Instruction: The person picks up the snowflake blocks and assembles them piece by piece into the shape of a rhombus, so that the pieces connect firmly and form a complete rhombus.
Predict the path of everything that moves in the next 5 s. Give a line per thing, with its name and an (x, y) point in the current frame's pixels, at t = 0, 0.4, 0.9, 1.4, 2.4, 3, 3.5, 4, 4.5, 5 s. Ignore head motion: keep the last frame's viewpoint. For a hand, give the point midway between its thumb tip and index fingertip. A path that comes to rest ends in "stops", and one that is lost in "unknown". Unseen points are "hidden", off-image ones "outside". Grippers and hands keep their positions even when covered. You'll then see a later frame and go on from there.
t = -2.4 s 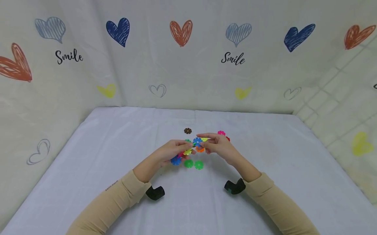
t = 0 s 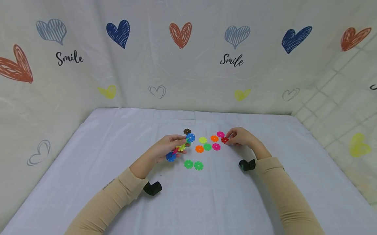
multicolored snowflake block chain: (181, 148) (182, 148) (181, 148) (181, 147) (183, 149) (185, 153) (186, 154) (186, 154) (185, 154) (186, 147)
red snowflake block: (224, 140) (224, 140) (225, 139) (224, 136) (213, 137) (206, 136) (202, 140) (202, 140) (200, 139) (198, 137)
left hand: (191, 140) (192, 140) (192, 140) (191, 137) (194, 140) (197, 144) (199, 146) stops
right hand: (232, 140) (231, 140) (231, 140) (230, 136) (220, 135) (212, 135) (209, 138) (208, 139) (205, 137) (202, 135)

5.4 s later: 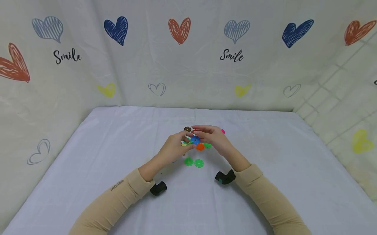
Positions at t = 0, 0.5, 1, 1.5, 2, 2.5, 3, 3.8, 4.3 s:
red snowflake block: (195, 133) (195, 132) (195, 133) (194, 133) (193, 132) (192, 131) (190, 130) stops
left hand: (199, 142) (200, 141) (199, 141) (199, 142) (199, 142) (198, 136) (194, 133) stops
right hand: (199, 130) (200, 130) (199, 131) (199, 131) (199, 132) (199, 130) (205, 134) (220, 144) (223, 141)

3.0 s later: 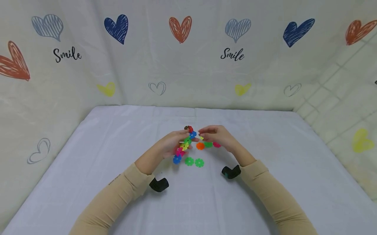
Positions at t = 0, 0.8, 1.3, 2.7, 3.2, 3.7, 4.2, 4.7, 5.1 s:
multicolored snowflake block chain: (185, 146) (183, 143) (183, 145) (185, 152) (184, 152) stops
red snowflake block: (190, 129) (188, 128) (189, 128) (197, 139) stops
pink snowflake block: (217, 144) (217, 142) (219, 141) (198, 131) (197, 132) (195, 130) (198, 131) stops
left hand: (195, 133) (193, 130) (195, 130) (202, 140) stops
right hand: (205, 133) (220, 143) (224, 140) (202, 127) stops

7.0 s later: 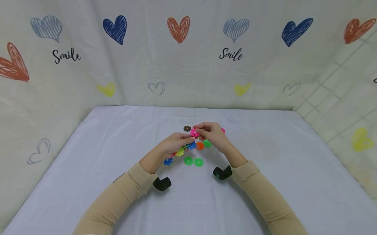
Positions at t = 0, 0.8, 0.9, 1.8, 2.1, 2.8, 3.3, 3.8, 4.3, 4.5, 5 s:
red snowflake block: hidden hidden hidden (188, 134) (187, 134) (186, 133) (189, 135) (190, 137) (192, 142) stops
pink snowflake block: (194, 133) (195, 133) (195, 133) (188, 129) (187, 128) (186, 128) (189, 129) (190, 131) (193, 135) stops
orange snowflake block: hidden hidden hidden (215, 134) (215, 134) (216, 134) (216, 134) (212, 130) (205, 128) (202, 128) (199, 130)
left hand: (201, 138) (202, 139) (202, 139) (194, 132) (190, 130) (190, 130) (193, 133) (193, 136) (197, 138) (198, 139) (200, 141)
right hand: (199, 130) (201, 129) (203, 128) (222, 127) (222, 131) (221, 135) (222, 133) (219, 128) (212, 126) (208, 126) (205, 128)

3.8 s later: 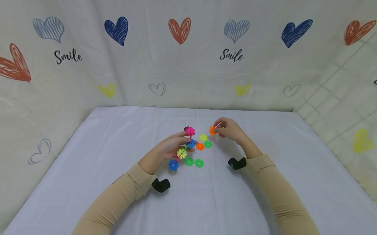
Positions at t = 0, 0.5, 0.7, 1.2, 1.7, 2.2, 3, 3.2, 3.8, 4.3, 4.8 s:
red snowflake block: (191, 137) (192, 142) (193, 143) stops
pink snowflake block: (190, 131) (193, 136) (194, 137) (195, 138) stops
orange snowflake block: (213, 131) (206, 128) (202, 129) (199, 130) (199, 131) (197, 130) stops
left hand: (193, 136) (197, 138) (198, 139) stops
right hand: (219, 129) (212, 126) (209, 126) (206, 128) (205, 129) (202, 128) stops

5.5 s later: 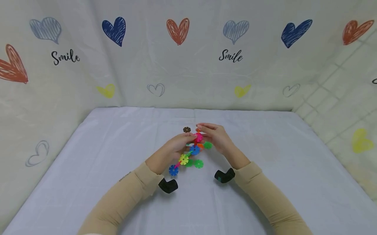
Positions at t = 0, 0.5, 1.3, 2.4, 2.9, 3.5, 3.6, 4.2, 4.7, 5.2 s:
multicolored snowflake block chain: (184, 159) (174, 156) (181, 158) (186, 160) (190, 153) (187, 138) (187, 136) (182, 128) (182, 131) (184, 134)
red snowflake block: (196, 144) (190, 145) (196, 145) (199, 146) (204, 141) (204, 132) (204, 131) (199, 129) (200, 136) (202, 137)
pink snowflake block: (199, 138) (196, 141) (199, 138) (201, 140) (207, 135) (208, 129) (209, 127) (205, 126) (206, 134) (208, 135)
orange snowflake block: (198, 131) (200, 134) (202, 131) (204, 132) (210, 128) (214, 123) (214, 123) (212, 124) (214, 133) (215, 134)
left hand: (203, 138) (201, 141) (203, 141) (200, 148) (197, 148) (187, 135) (186, 134) (178, 124) (179, 127) (180, 130)
right hand: (204, 126) (206, 134) (208, 130) (210, 131) (214, 127) (220, 122) (221, 122) (220, 123) (226, 124) (228, 132)

